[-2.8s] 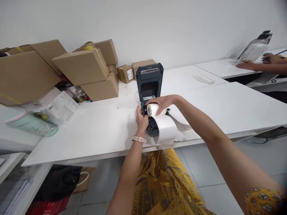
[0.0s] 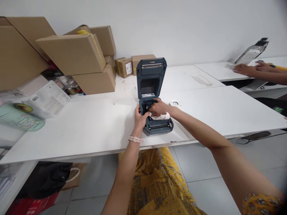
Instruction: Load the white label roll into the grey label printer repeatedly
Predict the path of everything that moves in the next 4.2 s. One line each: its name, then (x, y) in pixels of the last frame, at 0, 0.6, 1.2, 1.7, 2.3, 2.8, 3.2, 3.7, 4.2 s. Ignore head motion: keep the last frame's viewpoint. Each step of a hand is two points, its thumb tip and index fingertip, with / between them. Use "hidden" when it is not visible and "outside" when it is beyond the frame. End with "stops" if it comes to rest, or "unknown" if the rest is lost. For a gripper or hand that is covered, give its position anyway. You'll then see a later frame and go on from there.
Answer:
grey label printer: (152, 100) (151, 102) (151, 103) (152, 103) (155, 104) (156, 112) stops
left hand: (148, 112)/(140, 104) (148, 112)/(141, 104) (148, 112)/(141, 104) (151, 114)/(142, 107) (164, 145)/(166, 133) (171, 160)/(174, 148) (167, 156)/(169, 160) (167, 132)/(167, 140) (167, 136)/(166, 145)
right hand: (152, 115)/(151, 113) (153, 121)/(150, 117) (153, 134)/(151, 123) (167, 127)/(162, 115) (171, 51)/(157, 63) (170, 126)/(162, 119) (177, 122)/(163, 119) (175, 122)/(162, 120) (169, 118)/(157, 117)

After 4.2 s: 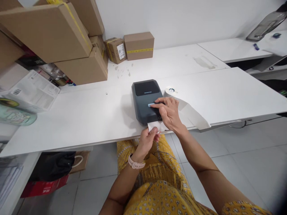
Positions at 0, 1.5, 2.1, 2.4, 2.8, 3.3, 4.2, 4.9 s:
grey label printer: (147, 101) (148, 100) (148, 97) (146, 90) (144, 88) (144, 86) (145, 90) (145, 90)
small white label roll: (147, 103) (147, 103) (147, 103) (147, 103) (147, 103) (146, 101) (165, 82) (160, 90)
left hand: (158, 126)/(159, 134) (137, 123)/(133, 112) (138, 113)/(133, 105) (139, 106)/(134, 98) (140, 101)/(133, 93) (138, 104)/(129, 91) (138, 104)/(133, 91) (137, 104)/(133, 92)
right hand: (160, 108)/(149, 106) (164, 117)/(166, 103) (166, 95)/(175, 75) (152, 61)/(168, 34) (145, 63)/(150, 40) (147, 99)/(143, 100) (162, 87)/(161, 81) (179, 93)/(171, 84)

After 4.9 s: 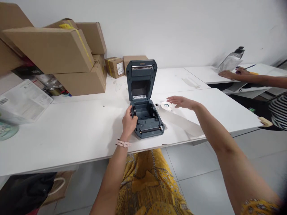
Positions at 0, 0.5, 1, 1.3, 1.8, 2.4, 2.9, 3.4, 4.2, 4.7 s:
grey label printer: (143, 105) (144, 104) (141, 100) (141, 101) (143, 103) (143, 104) (143, 101) (146, 106) (146, 114) (146, 114)
large white label roll: (167, 110) (169, 108) (144, 113) (142, 113) (144, 113) stops
left hand: (135, 117)/(132, 105) (136, 118)/(129, 105) (135, 117)/(130, 106) (135, 117)/(130, 107) (135, 117)/(132, 107) (152, 127)/(153, 121) (157, 140)/(154, 125) (154, 148)/(157, 133) (142, 126)/(131, 116) (145, 132)/(133, 121)
right hand: (173, 108)/(166, 100) (167, 112)/(164, 106) (145, 120)/(140, 111) (142, 117)/(137, 108) (146, 138)/(140, 128) (145, 146)/(142, 135) (160, 55)/(151, 52) (156, 93)/(145, 86) (157, 124)/(152, 116) (158, 125)/(152, 118)

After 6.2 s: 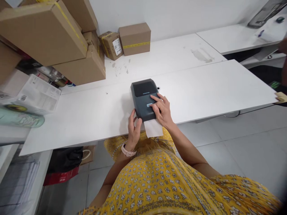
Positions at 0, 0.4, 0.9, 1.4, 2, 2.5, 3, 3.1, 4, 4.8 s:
grey label printer: (145, 99) (147, 99) (147, 99) (144, 87) (143, 85) (143, 84) (145, 90) (145, 90) (144, 90) (145, 88)
large white label roll: (145, 98) (145, 98) (145, 98) (145, 98) (144, 97) (145, 98) (179, 92) (175, 94) (168, 93) (168, 93)
small white label roll: (158, 88) (158, 88) (158, 88) (158, 88) (158, 88) (158, 88) (158, 88) (158, 88) (161, 83) (145, 103)
left hand: (139, 119)/(134, 110) (140, 121)/(135, 110) (137, 117)/(134, 106) (139, 101)/(132, 94) (138, 103)/(133, 93) stops
right hand: (153, 105)/(150, 108) (162, 115)/(162, 104) (168, 111)/(164, 100) (151, 62)/(160, 37) (142, 87)/(138, 82) (144, 105)/(135, 92) (176, 97)/(174, 79) (171, 98)/(169, 83) (159, 86)/(160, 82) (142, 105)/(141, 103)

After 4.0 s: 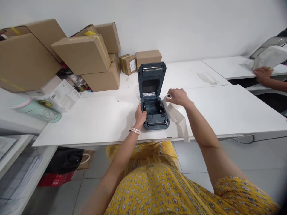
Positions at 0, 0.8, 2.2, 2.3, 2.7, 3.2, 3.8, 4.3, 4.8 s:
grey label printer: (152, 102) (152, 99) (152, 100) (152, 100) (152, 100) (152, 100) (153, 107) stops
small white label roll: (169, 97) (152, 112) (152, 113) (152, 113) (153, 111) (153, 111) (153, 111) hidden hidden
left hand: (145, 112)/(142, 102) (145, 112)/(142, 102) (150, 108)/(143, 102) (150, 107)/(144, 102) (150, 108)/(145, 103) (153, 121)/(144, 113) (157, 129)/(144, 118) (152, 125)/(142, 117) (151, 119)/(144, 111)
right hand: (166, 100)/(167, 96) (149, 114)/(148, 112) (149, 124)/(146, 115) (148, 123)/(147, 113) (149, 132)/(150, 122) (160, 107)/(156, 102) (164, 91)/(156, 88) (163, 122)/(156, 115) (164, 123)/(156, 116)

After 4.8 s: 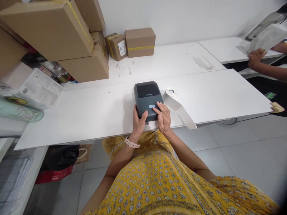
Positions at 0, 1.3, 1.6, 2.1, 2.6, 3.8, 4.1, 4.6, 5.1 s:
grey label printer: (148, 100) (148, 101) (147, 100) (147, 101) (150, 101) (146, 89) (146, 88) (146, 92) (147, 91)
small white label roll: hidden hidden hidden hidden hidden (147, 102) (146, 101) (173, 81) (159, 87)
left hand: (146, 111)/(138, 103) (160, 122)/(158, 133) (150, 126)/(148, 135) (143, 123)/(138, 114) (142, 121)/(136, 110) (142, 102)/(137, 93) (139, 104)/(137, 94) (139, 104)/(135, 93) (139, 103)/(135, 93)
right hand: (160, 115)/(151, 107) (151, 111)/(150, 107) (148, 112)/(150, 107) (149, 113)/(150, 107) (165, 119)/(168, 106) (146, 100)/(144, 100) (146, 102)/(142, 101) (173, 84)/(166, 73) (160, 91)/(156, 86)

